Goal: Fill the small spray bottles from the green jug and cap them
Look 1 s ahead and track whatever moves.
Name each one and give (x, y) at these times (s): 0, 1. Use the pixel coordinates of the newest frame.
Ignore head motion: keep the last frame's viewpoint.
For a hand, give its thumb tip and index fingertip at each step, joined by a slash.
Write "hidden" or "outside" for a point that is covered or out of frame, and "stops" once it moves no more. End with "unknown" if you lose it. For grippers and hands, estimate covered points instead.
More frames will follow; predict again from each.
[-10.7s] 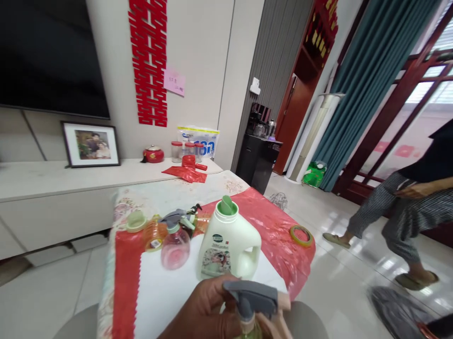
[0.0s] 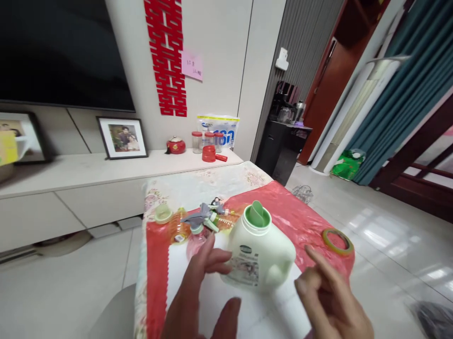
left hand: (225, 287)/(210, 239) (220, 277)/(210, 243)
right hand: (299, 277)/(308, 248) (289, 278)/(292, 255)

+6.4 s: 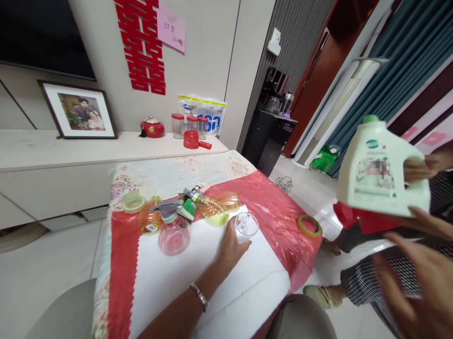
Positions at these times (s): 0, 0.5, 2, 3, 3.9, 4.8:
clear plastic cup: (246, 228) (245, 230) (270, 204) (250, 190) (224, 181) (226, 182)
left hand: (247, 242)/(238, 216) (246, 244)/(235, 216) (233, 261)/(237, 233) (238, 269)/(238, 236) (244, 271)/(241, 238) (213, 284)/(230, 265)
right hand: (361, 267)/(371, 238) (256, 254)/(262, 235) (262, 207)/(283, 197) (248, 187)/(263, 172) (219, 181)/(229, 164) unknown

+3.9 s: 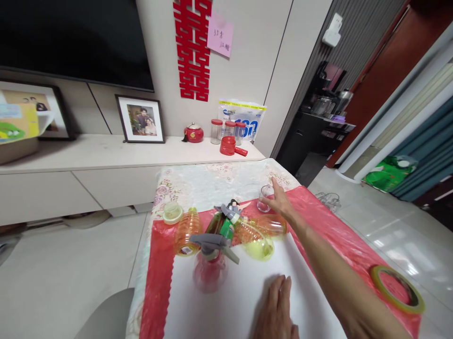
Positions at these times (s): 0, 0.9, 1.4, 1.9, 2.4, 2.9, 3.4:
left hand: outside/(287, 280) outside/(283, 335) outside outside outside outside/(219, 337) outside

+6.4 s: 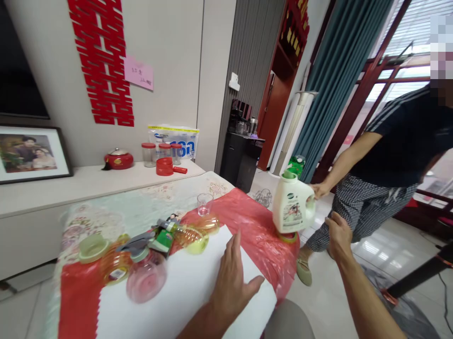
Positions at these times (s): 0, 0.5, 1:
pale green detergent jug: (292, 204) (267, 224) (264, 223)
left hand: (251, 272)/(238, 234) (262, 239)/(244, 208) (252, 241)/(235, 209)
right hand: (328, 213)/(330, 213) (277, 233)/(275, 224) (266, 226)/(264, 216)

